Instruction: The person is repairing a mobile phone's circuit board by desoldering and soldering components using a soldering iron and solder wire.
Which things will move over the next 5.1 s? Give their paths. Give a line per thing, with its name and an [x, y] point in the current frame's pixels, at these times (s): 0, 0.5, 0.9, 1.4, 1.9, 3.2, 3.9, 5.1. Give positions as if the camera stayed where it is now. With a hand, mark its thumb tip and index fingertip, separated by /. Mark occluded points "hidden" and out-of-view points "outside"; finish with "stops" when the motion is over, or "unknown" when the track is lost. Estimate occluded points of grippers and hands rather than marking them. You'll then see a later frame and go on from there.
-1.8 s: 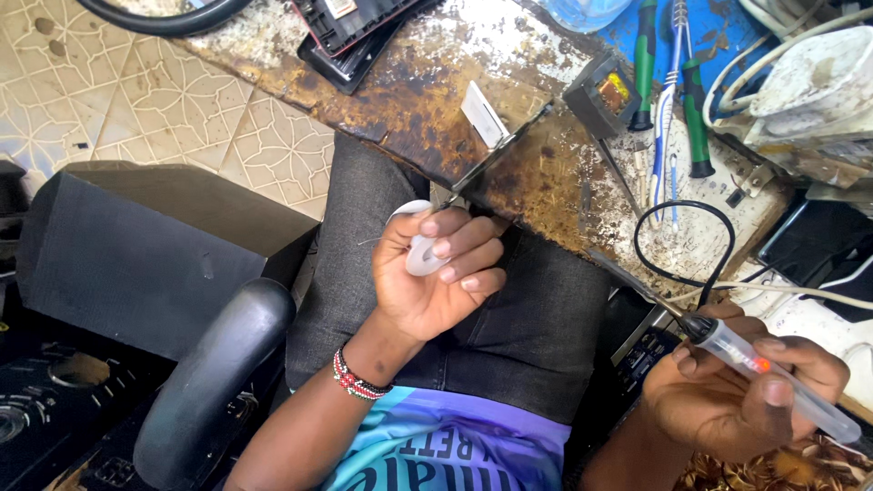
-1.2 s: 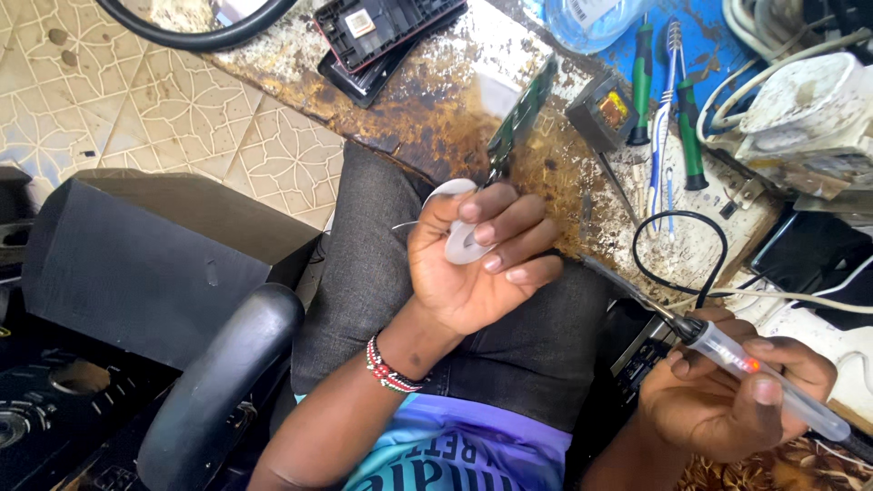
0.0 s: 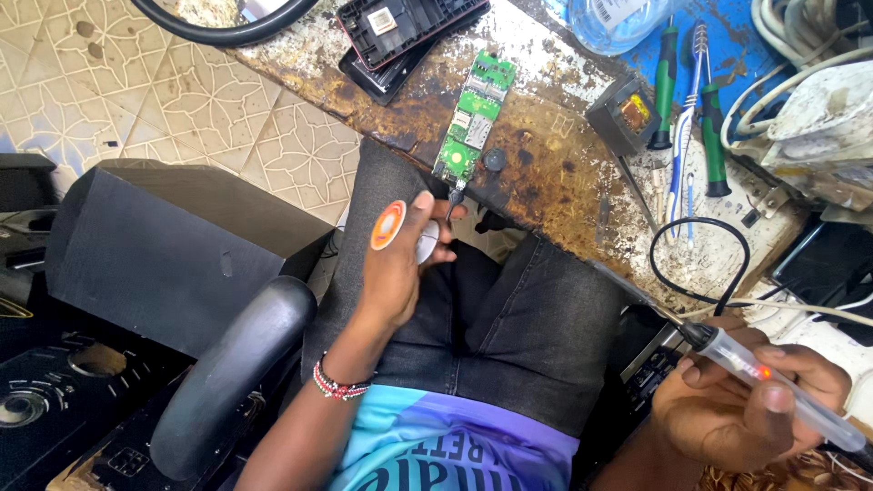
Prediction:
green phone circuit board: [473, 117] [504, 149] [514, 160] [525, 174] [529, 201] stops
solder wire spool with orange label: [405, 232] [483, 273] [486, 239] [498, 237] [501, 254] stops
soldering iron with clear handle: [716, 344] [738, 359] [681, 329] [662, 315] [668, 309] [660, 292] [658, 288] [664, 296]
left hand: [427, 198]/[455, 212] [523, 259]/[528, 241] [521, 208]/[532, 175] [525, 206]/[542, 147] [532, 223]/[536, 175] [534, 223]/[538, 187] [531, 223]/[537, 186] [527, 222]/[537, 186]
right hand: [776, 384]/[767, 364] [795, 408]/[786, 381] [727, 375]/[719, 348] [696, 364]/[703, 337] [706, 350]/[716, 325] [695, 326]/[703, 303] [699, 320]/[696, 302] [701, 336]/[706, 316]

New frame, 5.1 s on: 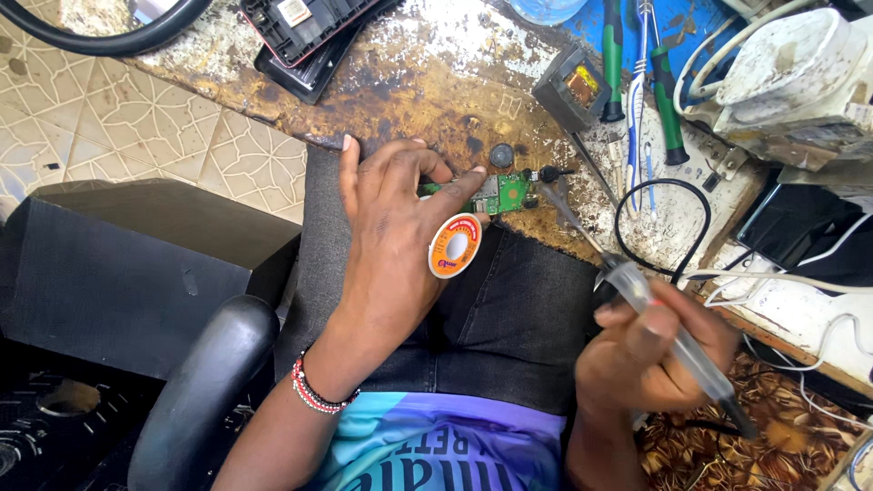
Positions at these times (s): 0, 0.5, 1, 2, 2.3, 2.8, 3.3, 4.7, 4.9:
green phone circuit board: [475, 195] [476, 194] [472, 223] [467, 312] [468, 302] [446, 189] [470, 178] [485, 172] [485, 171]
solder wire spool with orange label: [454, 245] [450, 250] [424, 274] [352, 354] [346, 335] [352, 285] [360, 234] [421, 262] [418, 258]
soldering iron with clear handle: [625, 277] [658, 290] [633, 249] [628, 290] [630, 291] [607, 238] [583, 242] [516, 198] [503, 195]
left hand: [478, 214]/[484, 175] [481, 217]/[483, 170] [468, 249]/[479, 198] [436, 343]/[453, 271] [435, 332]/[449, 257] [400, 278]/[456, 233] [416, 214]/[444, 166] [476, 249]/[471, 242] [468, 245]/[464, 239]
right hand: [662, 317]/[668, 292] [687, 344]/[702, 323] [573, 293]/[578, 289] [558, 330]/[589, 344] [562, 326]/[591, 341] [542, 258]/[570, 294] [537, 254]/[553, 273] [477, 234]/[480, 242] [474, 234]/[475, 238]

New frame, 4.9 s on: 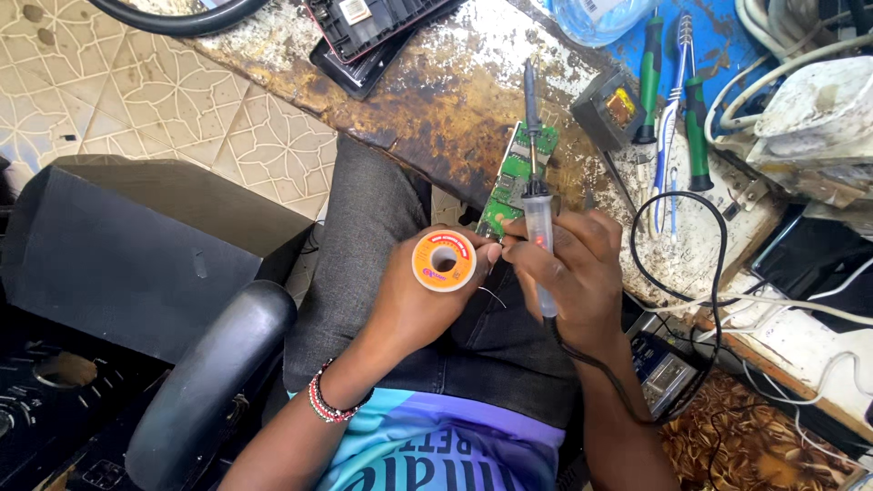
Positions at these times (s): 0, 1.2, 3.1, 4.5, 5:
green phone circuit board: [518, 180] [525, 156] [513, 192] stops
solder wire spool with orange label: [443, 259] [430, 237] [423, 131] [397, 167] [397, 167]
soldering iron with clear handle: [536, 205] [614, 209] hidden [313, 298] [344, 300]
left hand: [494, 250]/[490, 244] [481, 211]/[473, 212] [489, 145]/[396, 62] [367, 377]/[385, 360] [334, 355]/[413, 358]
right hand: [503, 240]/[505, 244] [555, 242]/[551, 240] unknown

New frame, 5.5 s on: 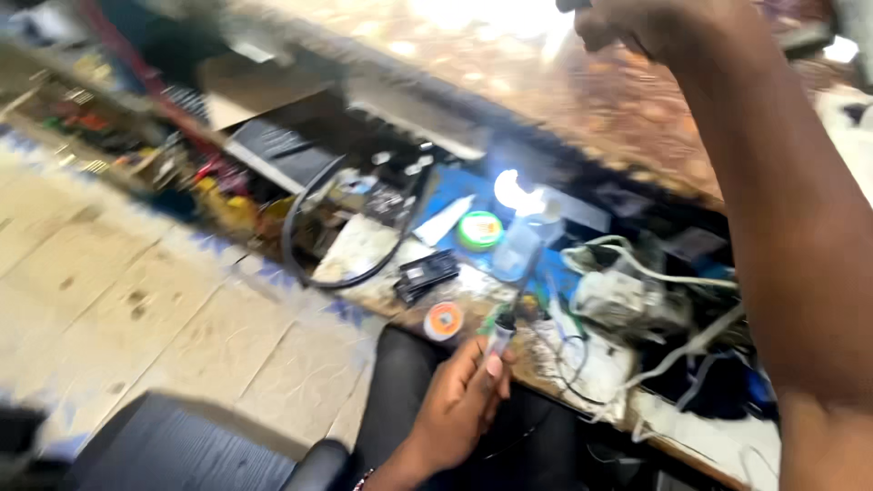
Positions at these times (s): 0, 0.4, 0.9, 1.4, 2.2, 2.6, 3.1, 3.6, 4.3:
solder wire spool with orange label: [443, 321] [443, 321] [443, 321] [443, 321] [443, 321] [443, 321] [443, 321] [443, 321] [444, 380]
soldering iron with clear handle: [502, 331] [572, 270] [578, 261] [578, 268] [572, 272] [570, 290] [498, 360] [521, 388] [588, 428]
flat metal file: hidden [854, 250] [688, 248] [658, 213] [644, 210] [706, 132] hidden hidden hidden
left hand: [495, 361]/[512, 367] [570, 293]/[574, 306] [585, 280]/[578, 295] [588, 283]/[583, 291] [558, 273]/[567, 304] [552, 297]/[568, 321] [505, 377]/[499, 386] [527, 396]/[516, 406] [479, 377]/[472, 376]

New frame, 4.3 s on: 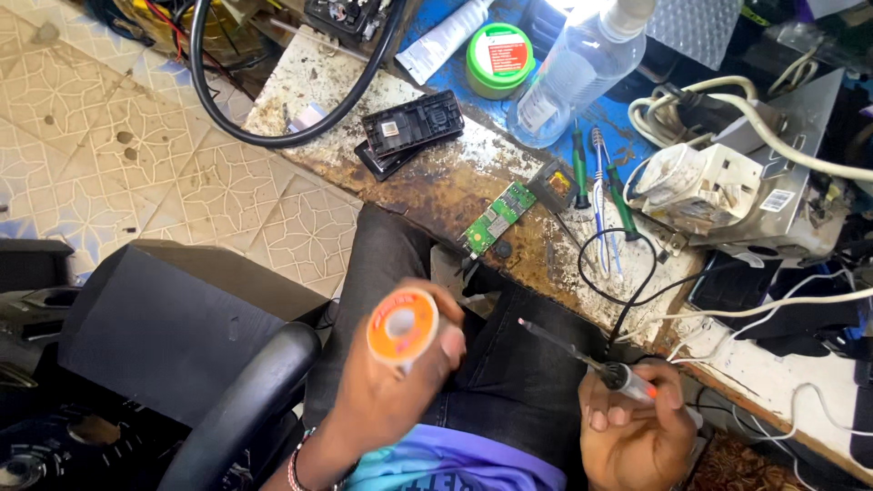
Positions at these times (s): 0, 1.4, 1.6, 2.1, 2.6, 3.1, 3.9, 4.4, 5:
solder wire spool with orange label: [402, 327] [417, 397] [416, 397] [415, 392] [424, 397] [417, 394] [408, 392] [397, 366] [425, 420]
soldering iron with clear handle: [621, 379] [631, 404] [629, 401] [626, 397] [625, 397] [625, 396] [627, 396] outside [723, 435]
left hand: [457, 330]/[454, 315] [494, 380]/[472, 377] [493, 376]/[472, 377] [491, 373]/[472, 374] [499, 378]/[478, 376] [495, 375]/[475, 375] [484, 372]/[465, 373] [462, 347]/[450, 346] [515, 394]/[493, 386]
right hand: [668, 396]/[639, 381] [675, 412]/[645, 397] [673, 410]/[643, 393] [670, 405]/[638, 392] [670, 405]/[639, 392] [671, 403]/[638, 387] [673, 402]/[638, 388] outside outside/[741, 434]

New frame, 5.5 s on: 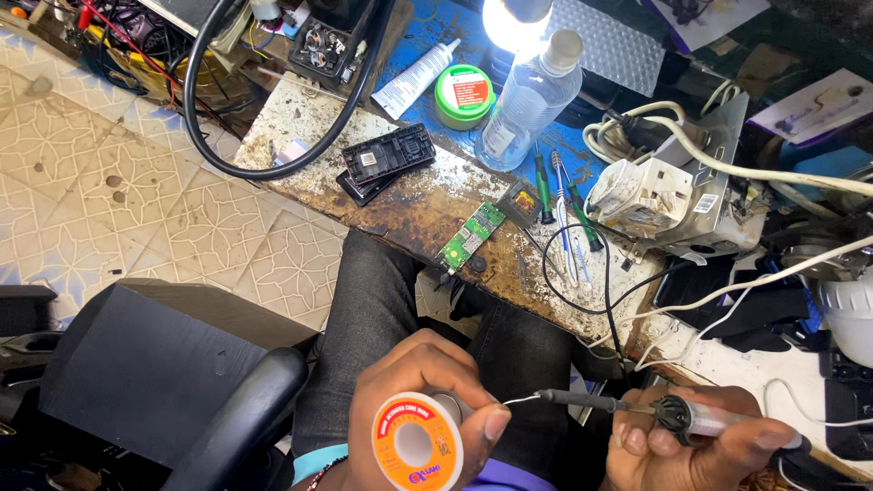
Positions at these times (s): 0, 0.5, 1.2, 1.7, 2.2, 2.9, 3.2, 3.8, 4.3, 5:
solder wire spool with orange label: [416, 442] [418, 438] [391, 225] [398, 194] stops
soldering iron with clear handle: [679, 413] [676, 409] [848, 310] [734, 325] [570, 303] [559, 301] [563, 305] [542, 301] [549, 285] [549, 316]
left hand: [510, 411]/[484, 405] [509, 404]/[484, 400] [416, 236]/[403, 217] [409, 219]/[379, 168] [443, 276]/[460, 303] [459, 283]/[429, 303] [443, 276]/[431, 295] [426, 263]/[435, 289] [443, 276]/[430, 297] [440, 290]/[423, 301]
right hand: [778, 442]/[667, 447] [771, 435]/[674, 442] [864, 412]/outside [753, 402]/[774, 341] [591, 309]/[609, 304] [584, 308]/[586, 301] [595, 325]/[592, 299] [581, 310]/[573, 282] [559, 264]/[586, 306] [585, 324]/[586, 298]

